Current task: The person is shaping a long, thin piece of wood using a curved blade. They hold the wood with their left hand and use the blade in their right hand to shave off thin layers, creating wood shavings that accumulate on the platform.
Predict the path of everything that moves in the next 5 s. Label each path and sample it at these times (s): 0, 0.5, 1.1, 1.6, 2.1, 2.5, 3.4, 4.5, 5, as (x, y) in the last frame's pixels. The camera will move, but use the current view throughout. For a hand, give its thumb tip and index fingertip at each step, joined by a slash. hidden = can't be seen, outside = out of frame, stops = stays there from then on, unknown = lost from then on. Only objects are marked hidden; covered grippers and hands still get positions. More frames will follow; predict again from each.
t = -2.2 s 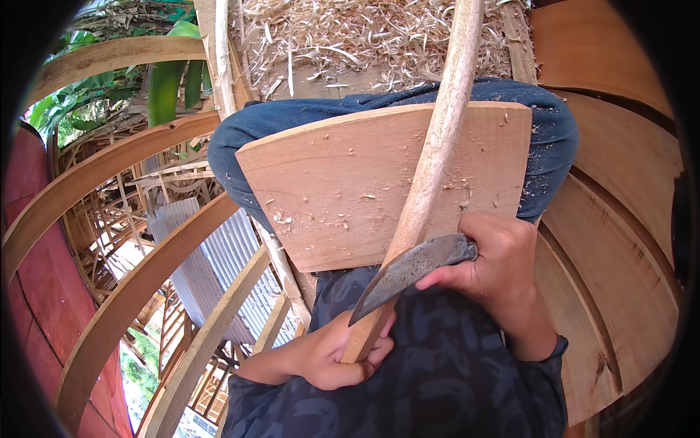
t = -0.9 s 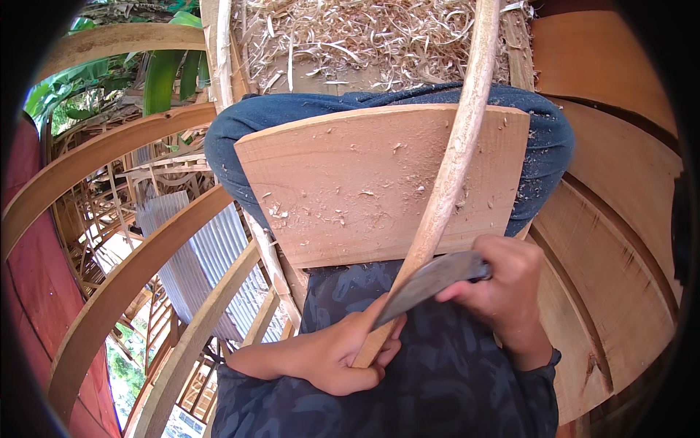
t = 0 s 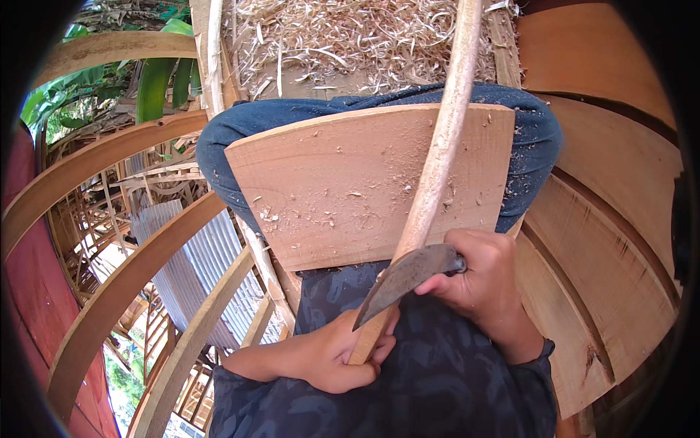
long thin wooden stick: (444, 142) (437, 130) (431, 106) (428, 121) (422, 125) (434, 130) (424, 118) (408, 92) (386, 87)
curved metal knife: (413, 267) (430, 208) (414, 198) (400, 239) (384, 241) (380, 278) (422, 156) (356, 197) (396, 72)
left hand: (371, 366)/(397, 326) (367, 358)/(389, 318) (350, 358)/(366, 321) (351, 376)/(370, 330) (345, 379)/(368, 328) (353, 381)/(374, 337) (338, 380)/(362, 335) (302, 366)/(325, 327) (283, 361)/(307, 319)
right hand: (416, 276)/(469, 247) (432, 206)/(488, 196) (416, 216)/(464, 207) (406, 259)/(451, 242) (396, 272)/(438, 248) (412, 261)/(446, 243) (426, 193)/(458, 188) (373, 176)/(420, 167) (393, 116)/(445, 130)

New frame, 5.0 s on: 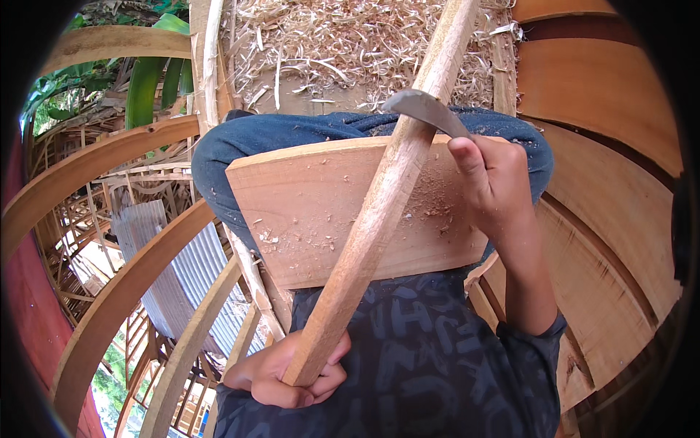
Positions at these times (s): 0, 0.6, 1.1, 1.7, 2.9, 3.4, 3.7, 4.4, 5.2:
long thin wooden stick: (417, 123) (416, 124) (407, 121) (421, 114) (418, 107) (410, 110) (400, 121) (405, 100) (416, 99)
curved metal knife: (433, 111) (391, 164) (425, 91) (366, 190) (348, 208) (436, 52) (393, 91) (356, 170) (465, 24)
left hand: (304, 401)/(327, 361) (299, 403)/(322, 363) (287, 402)/(309, 361) (284, 404)/(303, 366) (287, 396)/(304, 359) (285, 400)/(301, 365) (278, 400)/(295, 364) (264, 397)/(281, 362) (293, 399)/(309, 367)
right hand: (429, 163)/(471, 176) (416, 171)/(463, 185) (419, 140)/(463, 158) (399, 181)/(441, 181) (374, 185)/(438, 182) (422, 108)/(463, 142) (409, 121)/(456, 133) (399, 119)/(442, 129) (474, 47)/(494, 98)

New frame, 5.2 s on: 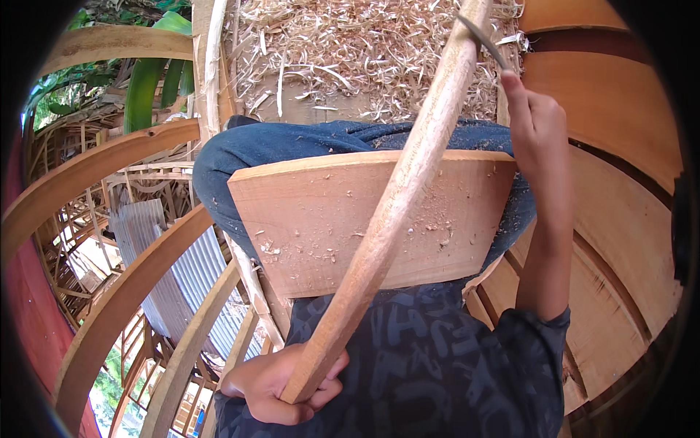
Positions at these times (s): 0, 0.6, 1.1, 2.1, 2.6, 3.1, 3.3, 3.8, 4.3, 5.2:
long thin wooden stick: (435, 120) (412, 124) (409, 141) (404, 72) (415, 52) (409, 71) (412, 76) (426, 104) (461, 168) (483, 175)
curved metal knife: (490, 47) (462, 52) (408, 113) (465, 11) (403, 57) outside outside (549, 44) (448, 309) (539, 221)
left hand: (304, 413)/(321, 383) (284, 408)/(301, 372) (287, 406)/(306, 372) (248, 393)/(271, 354) (244, 393)/(262, 357) (240, 389)/(255, 352) (242, 397)/(260, 361) (287, 404)/(310, 362) (352, 404)/(377, 363) (388, 398)/(407, 364)
right hand: (500, 74)/(511, 123) (464, 99)/(490, 138) (446, 109)/(481, 136) (460, 32)/(487, 81) (437, 43)/(471, 84) outside/(510, 39) outside/(504, 45) (529, 46)/(536, 94) (433, 338)/(466, 293) (511, 246)/(530, 255)

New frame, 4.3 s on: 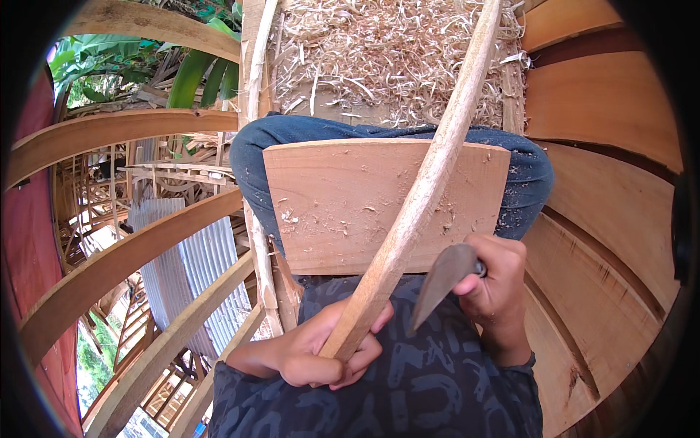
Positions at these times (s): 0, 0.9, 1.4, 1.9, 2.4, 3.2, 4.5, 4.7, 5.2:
long thin wooden stick: (451, 134) (473, 144) (464, 145) (457, 133) (462, 126) (450, 106) (447, 68) (436, 68) (439, 72)
curved metal knife: (448, 272) (534, 196) (425, 250) (401, 262) (445, 204) (384, 238) (366, 180) (433, 97) (396, 122)
left hand: (342, 371)/(374, 329) (383, 373)/(406, 334) (377, 369)/(391, 338) (369, 369)/(374, 338) (364, 363)/(377, 334) (331, 362)/(342, 326) (298, 337)/(307, 301) (297, 337)/(308, 302) (290, 336)/(323, 289)
right hand: (433, 291)/(468, 265) (508, 214)/(532, 239) (421, 273)/(479, 265) (398, 293)/(454, 274) (438, 226)/(481, 231) (404, 224)/(455, 226) (392, 174)/(443, 183) (433, 109)/(468, 135) (422, 116)/(458, 142)

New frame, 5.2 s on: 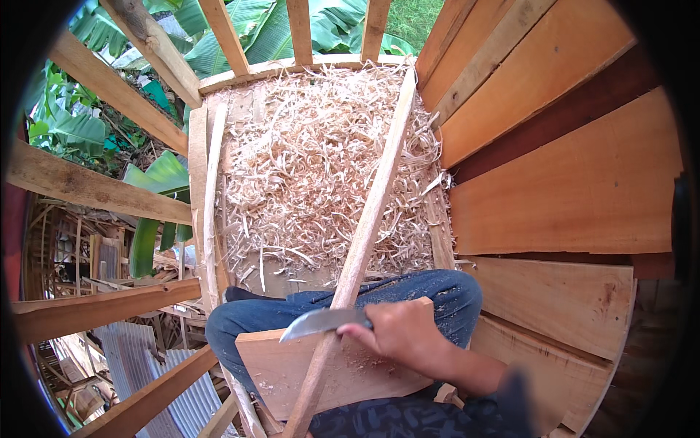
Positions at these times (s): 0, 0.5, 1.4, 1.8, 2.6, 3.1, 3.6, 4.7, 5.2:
long thin wooden stick: (362, 241) (361, 230) (363, 222) (366, 214) (364, 206) (366, 221) (371, 219) (342, 234) (349, 231)
curved metal knife: (330, 320) (370, 241) (344, 270) (374, 223) (332, 286) (349, 279) (365, 212) (332, 258) (347, 244)
left hand: outside/(307, 434) outside outside/(299, 425) outside/(296, 414) outside/(284, 419) outside/(280, 428) outside outside outside/(273, 436)
right hand: (349, 318)/(384, 315) (362, 281)/(395, 286) (362, 266)/(396, 268) (367, 243)/(396, 250) (346, 271)/(380, 268) (356, 275)/(383, 259) (370, 224)/(386, 231) (356, 255)/(379, 261) (364, 246)/(388, 250)

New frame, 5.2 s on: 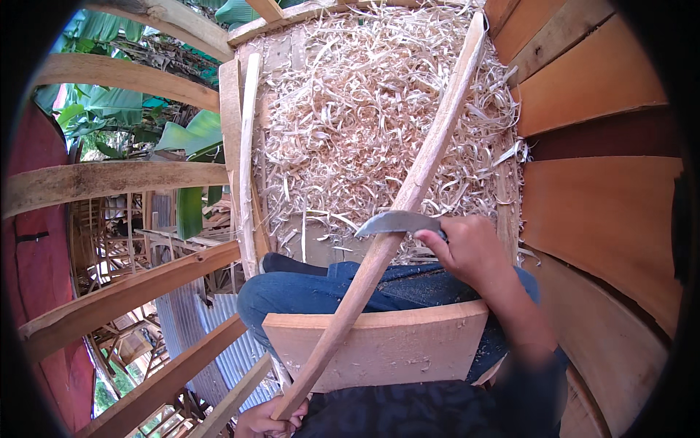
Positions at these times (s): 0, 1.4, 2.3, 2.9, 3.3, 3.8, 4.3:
long thin wooden stick: (410, 197) (395, 320) (418, 325) (420, 311) (416, 302) stops
curved metal knife: (405, 221) (485, 334) (414, 352) (374, 396) (376, 378) (395, 360) (371, 389)
left hand: (287, 426)/(293, 410) outside/(339, 434) outside outside stops
right hand: (425, 230)/(452, 234) (463, 346)/(478, 338) (406, 375)/(447, 367) (381, 406)/(428, 395) (380, 396)/(427, 384) (391, 384)/(437, 376) (383, 397)/(427, 384)

